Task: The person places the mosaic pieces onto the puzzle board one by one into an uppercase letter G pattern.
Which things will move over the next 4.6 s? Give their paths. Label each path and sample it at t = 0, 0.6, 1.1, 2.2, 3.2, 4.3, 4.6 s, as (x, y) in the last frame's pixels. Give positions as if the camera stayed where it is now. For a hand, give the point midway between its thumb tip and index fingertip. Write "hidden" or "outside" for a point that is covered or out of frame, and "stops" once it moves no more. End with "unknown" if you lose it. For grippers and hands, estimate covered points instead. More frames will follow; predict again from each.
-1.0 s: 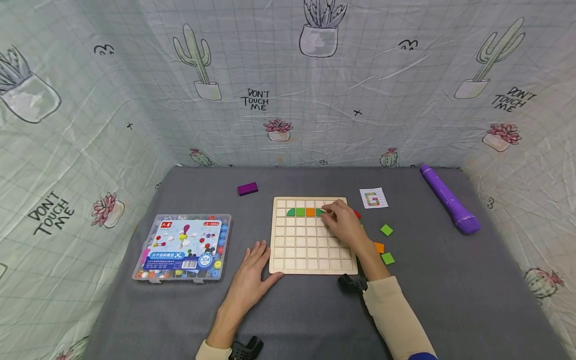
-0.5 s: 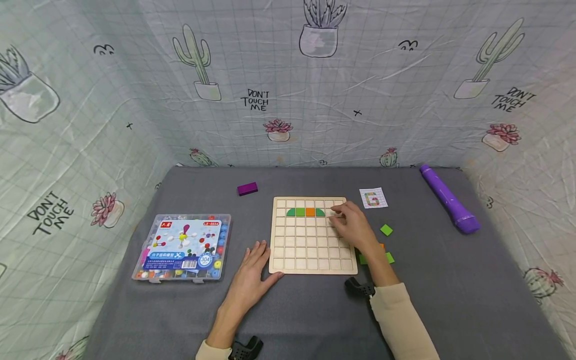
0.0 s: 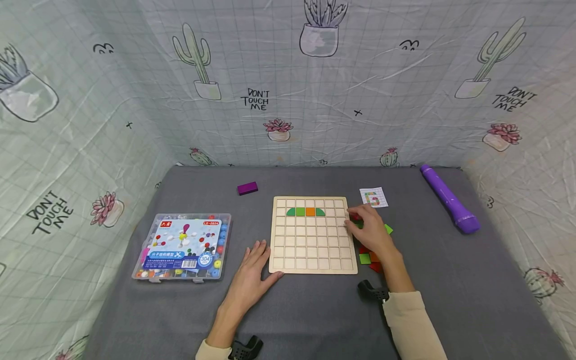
light green square tile: (360, 228) (360, 228) (359, 227) (346, 223) (316, 219) (294, 220) (292, 220)
right hand: (345, 217) (357, 228) (358, 230) (344, 225) (314, 221) (292, 221) (289, 221)

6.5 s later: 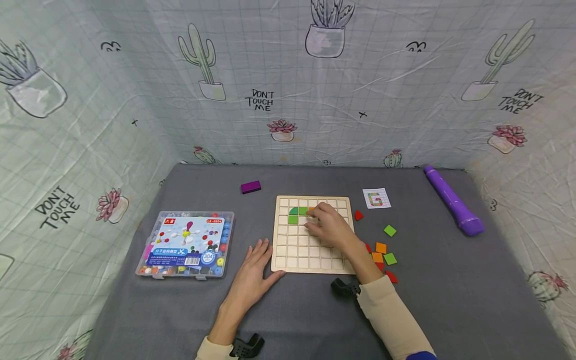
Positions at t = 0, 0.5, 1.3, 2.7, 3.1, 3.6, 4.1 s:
right hand: (304, 221) (317, 225) (346, 231) (377, 247) (378, 249) (379, 246) (378, 241)

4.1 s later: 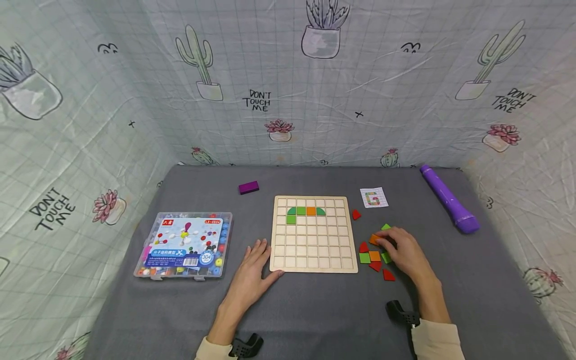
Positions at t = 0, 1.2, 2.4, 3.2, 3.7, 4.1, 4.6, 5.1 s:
orange square tile: (375, 240) (348, 225) (309, 224) (294, 228) stops
right hand: (375, 239) (348, 225) (309, 223) (293, 226) stops

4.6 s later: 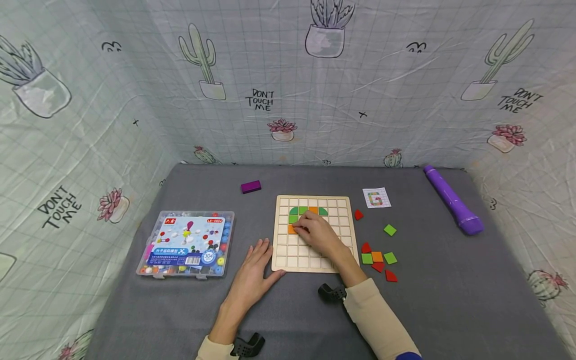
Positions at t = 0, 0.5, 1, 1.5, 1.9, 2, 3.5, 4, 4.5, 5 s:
right hand: (292, 230) (293, 228) (307, 227) (318, 227) (329, 226) (332, 225) (374, 220) (384, 223) (389, 227) (389, 228)

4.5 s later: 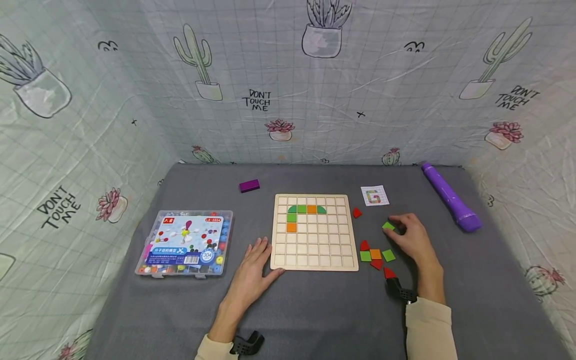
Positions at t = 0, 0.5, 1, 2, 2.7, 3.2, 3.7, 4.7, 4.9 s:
light green square tile: (389, 227) (388, 225) (386, 223) (372, 219) (359, 218) (348, 220) (337, 222) (313, 228) (309, 229)
right hand: (387, 225) (387, 226) (387, 225) (375, 219) (361, 218) (350, 219) (338, 221) (313, 227) (309, 229)

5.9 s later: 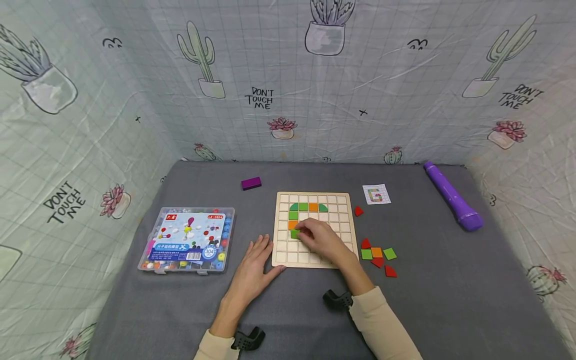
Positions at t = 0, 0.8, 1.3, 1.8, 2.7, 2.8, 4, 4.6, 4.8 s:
right hand: (294, 233) (291, 235) (292, 236) (292, 235) (303, 232) (304, 233) (337, 221) (343, 216) (346, 215)

